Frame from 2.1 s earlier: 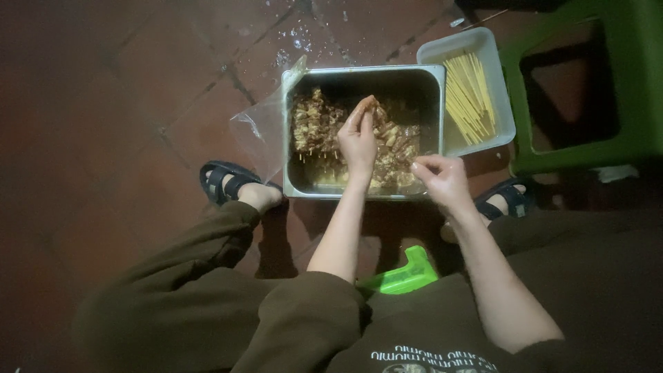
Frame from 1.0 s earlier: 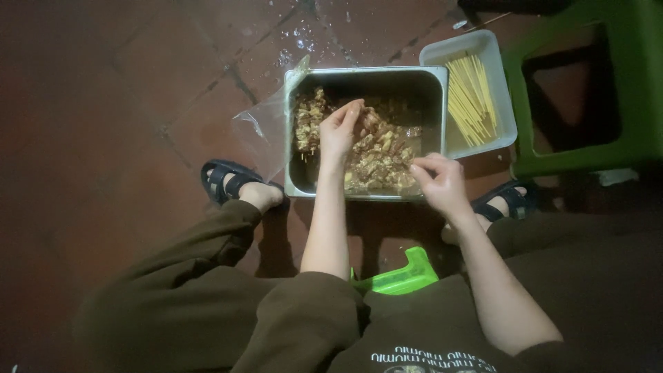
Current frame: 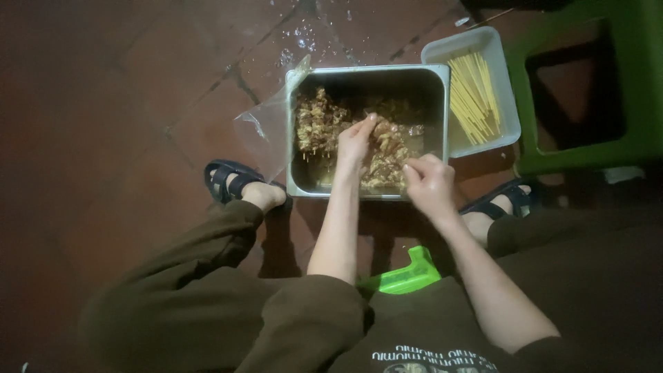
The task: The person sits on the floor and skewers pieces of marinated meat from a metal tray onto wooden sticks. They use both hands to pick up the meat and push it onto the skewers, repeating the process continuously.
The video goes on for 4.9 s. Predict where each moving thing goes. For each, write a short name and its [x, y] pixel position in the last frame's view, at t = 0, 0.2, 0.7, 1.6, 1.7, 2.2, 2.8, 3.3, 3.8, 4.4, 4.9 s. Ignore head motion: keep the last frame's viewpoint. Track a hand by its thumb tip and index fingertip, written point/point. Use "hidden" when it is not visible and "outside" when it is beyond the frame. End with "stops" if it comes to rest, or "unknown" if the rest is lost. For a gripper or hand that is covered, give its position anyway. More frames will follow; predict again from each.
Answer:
wooden skewer with meat: [386, 139] [388, 140] [391, 129] [392, 129] [389, 129] [392, 131] [403, 129] [413, 132] [395, 140] [384, 150] [388, 152]
piece of marinated meat: hidden hidden hidden hidden hidden hidden hidden [373, 160] [367, 140] [360, 128] [362, 128]
left hand: [369, 120]/[373, 123] [376, 120]/[376, 113] [400, 127]/[397, 118] [389, 116]/[384, 103] [385, 114]/[376, 98] [393, 121]/[383, 105] [391, 140]/[383, 132] [381, 170]/[381, 169] [373, 144]/[369, 137] [355, 133]/[359, 118] [363, 132]/[361, 116]
right hand: [403, 170]/[403, 166] [405, 164]/[404, 162] [407, 156]/[411, 154] [406, 163]/[406, 161] [407, 162]/[409, 158] [404, 161]/[410, 156] [411, 157]/[416, 154] [421, 163]/[427, 158] [410, 168]/[418, 162] [411, 181]/[413, 175] [411, 183]/[415, 178]

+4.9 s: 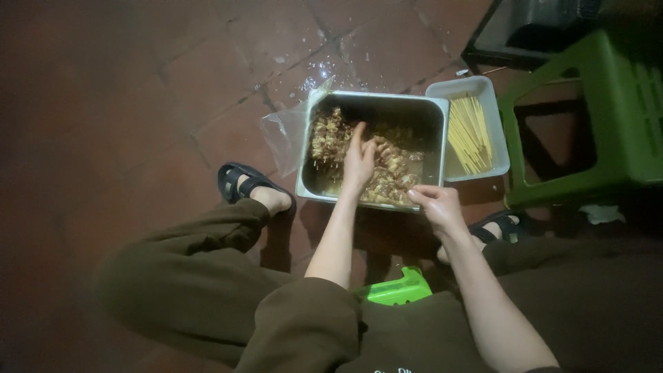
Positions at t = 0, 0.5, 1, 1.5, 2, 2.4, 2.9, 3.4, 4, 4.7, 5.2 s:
wooden skewer with meat: [391, 163] [387, 164] [390, 160] [385, 158] [385, 163] [383, 158] [385, 158] [383, 157] [379, 158] stops
left hand: [370, 144]/[370, 131] [361, 139]/[360, 141] [369, 143]/[366, 133] [359, 137]/[360, 132] [357, 141]/[363, 142] [356, 137]/[354, 126] [360, 139]/[360, 130] [360, 140]/[354, 130] [356, 140]/[354, 133] [360, 137]/[361, 130] [361, 139]/[352, 129]
right hand: [409, 191]/[413, 189] [415, 196]/[416, 193] [416, 192]/[418, 186] [412, 189]/[414, 183] [411, 189]/[411, 184] [413, 189]/[414, 184] [410, 187]/[412, 183] [406, 186]/[408, 181] [404, 185]/[405, 180] [401, 187]/[402, 182] [396, 188]/[399, 183]

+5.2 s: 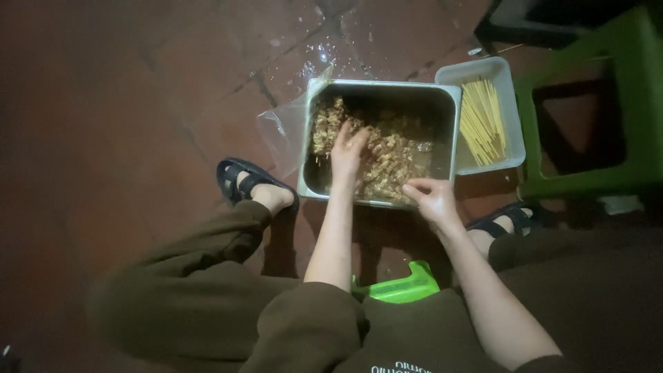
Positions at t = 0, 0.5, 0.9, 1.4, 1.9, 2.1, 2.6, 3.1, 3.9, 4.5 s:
wooden skewer with meat: [382, 155] [386, 157] [394, 146] [394, 140] [384, 148] [383, 148] [375, 154] [375, 154] [380, 139] [386, 150]
left hand: [365, 134]/[355, 122] [372, 135]/[369, 136] [399, 145]/[393, 140] [408, 157]/[398, 146] [384, 143]/[376, 135] [372, 139]/[367, 134] [346, 134]/[352, 134] [366, 131]/[361, 128] [360, 124]/[372, 124] [388, 154]/[371, 145]

